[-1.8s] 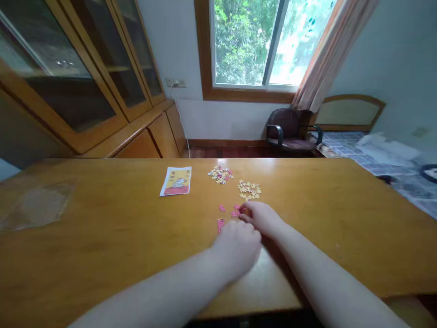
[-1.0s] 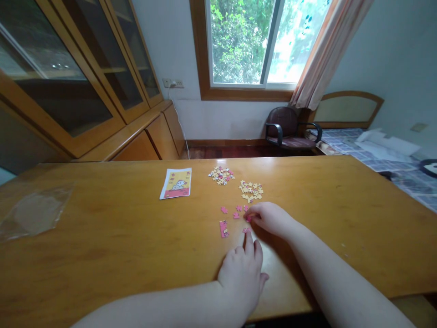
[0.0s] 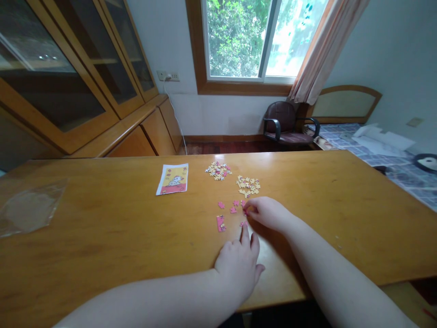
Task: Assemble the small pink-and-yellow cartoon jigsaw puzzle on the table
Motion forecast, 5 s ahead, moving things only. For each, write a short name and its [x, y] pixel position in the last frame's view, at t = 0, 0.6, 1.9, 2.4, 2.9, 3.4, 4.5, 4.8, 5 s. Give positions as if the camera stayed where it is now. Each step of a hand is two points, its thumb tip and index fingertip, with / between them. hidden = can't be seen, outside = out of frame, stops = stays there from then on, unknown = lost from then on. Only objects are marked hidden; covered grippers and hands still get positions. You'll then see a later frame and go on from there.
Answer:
right hand: [250, 213]/[245, 212] [248, 217]/[247, 213] [245, 214]/[242, 214] [244, 220]/[242, 219] [245, 219]/[241, 219] [245, 219]/[241, 219] [246, 213]/[246, 213] [247, 205]/[240, 203] [248, 205]/[245, 206]

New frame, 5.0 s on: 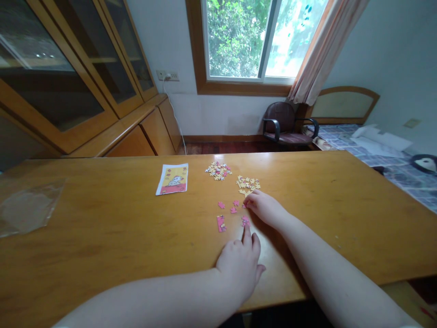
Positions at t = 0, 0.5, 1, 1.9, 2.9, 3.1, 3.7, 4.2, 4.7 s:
pink and yellow edge puzzle piece: [245, 205] [244, 214] [243, 215] [243, 216] [244, 213] stops
pink edge puzzle piece: [234, 210] [234, 210] [234, 210] [234, 210] [233, 211] [233, 211] [238, 217] [239, 220] [240, 221]
left hand: [263, 268]/[255, 235] [262, 267]/[255, 234] [262, 268]/[254, 235] [260, 253]/[253, 234] [234, 212]/[231, 212] [233, 211]/[231, 211] [237, 218]/[234, 219] [240, 220]/[236, 222] [241, 221]/[237, 221]
right hand: [248, 205]/[245, 206] [246, 213]/[246, 213] [247, 214]/[245, 214] [247, 217]/[245, 218] [247, 218]/[247, 211] [249, 225]/[245, 212] [249, 224]/[245, 213] [248, 224]/[245, 212] [245, 222]/[245, 213]

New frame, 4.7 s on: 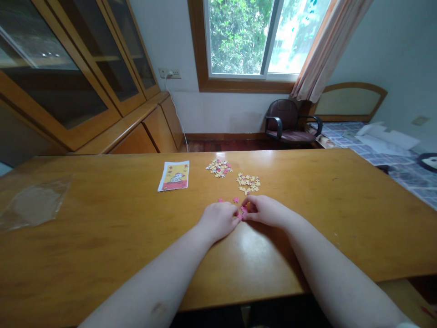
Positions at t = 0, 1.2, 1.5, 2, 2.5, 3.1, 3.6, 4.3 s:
pink edge puzzle piece: [236, 200] [236, 200] [238, 201] [238, 201] [232, 222] [233, 228] [228, 223] [227, 223]
left hand: [241, 218]/[236, 218] [221, 232]/[221, 209] [222, 228]/[221, 210] [223, 228]/[221, 210] [225, 228]/[221, 211] [223, 226]/[220, 213] [223, 226]/[220, 214] [219, 202]/[218, 196]
right hand: [244, 219]/[245, 210] [244, 203]/[235, 200] [240, 203]/[237, 203] [244, 212]/[242, 212] [231, 225]/[229, 223] [232, 230]/[234, 227] [226, 223]/[230, 221] [229, 227]/[229, 228]

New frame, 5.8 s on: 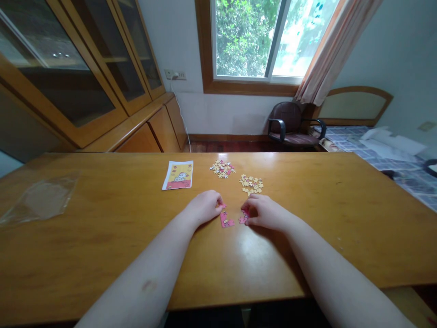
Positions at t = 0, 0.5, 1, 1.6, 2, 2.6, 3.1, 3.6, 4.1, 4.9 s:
left hand: [223, 207]/[220, 207] [235, 218]/[233, 219] [240, 220]/[235, 223] [231, 223]/[229, 220] [232, 224]/[230, 222] [234, 223]/[230, 221] [233, 222]/[232, 220] [231, 222]/[230, 209] [225, 225]/[225, 213] [227, 226]/[225, 214]
right hand: [247, 223]/[244, 212] [246, 224]/[244, 213] [247, 223]/[245, 213] [246, 221]/[245, 213] [239, 231]/[235, 228] [242, 221]/[240, 220] [247, 217]/[243, 218] [246, 222]/[244, 208] [250, 225]/[246, 212] [250, 212]/[248, 206]

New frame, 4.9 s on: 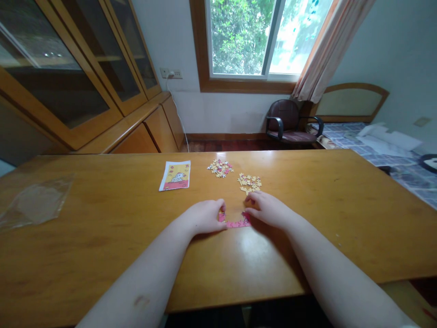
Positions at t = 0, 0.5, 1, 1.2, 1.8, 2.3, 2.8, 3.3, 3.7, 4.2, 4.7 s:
left hand: [226, 226]/[223, 214] [228, 206]/[224, 207] stops
right hand: [248, 211]/[247, 205] [247, 201]/[243, 202] [246, 206]/[245, 204] [241, 210]/[242, 202] [238, 212]/[239, 197] [238, 211]/[239, 195] [247, 203]/[246, 187] [244, 197]/[246, 181] [250, 193]/[253, 186] [256, 191]/[259, 187] [265, 189]/[261, 188]

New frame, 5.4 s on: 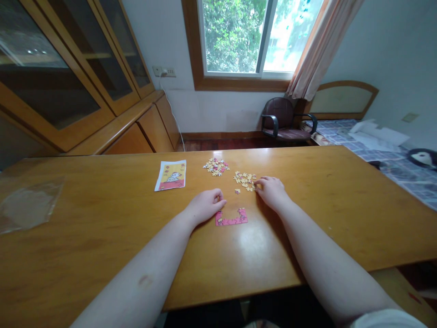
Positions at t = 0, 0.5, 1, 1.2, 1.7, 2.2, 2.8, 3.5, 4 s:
right hand: [257, 188]/[254, 185] [259, 187]/[260, 187] [249, 191]/[251, 181] [251, 189]/[253, 178] [242, 194]/[242, 180] [242, 192]/[244, 181] [245, 188]/[246, 177] [269, 180]/[264, 178] [259, 183]/[253, 180]

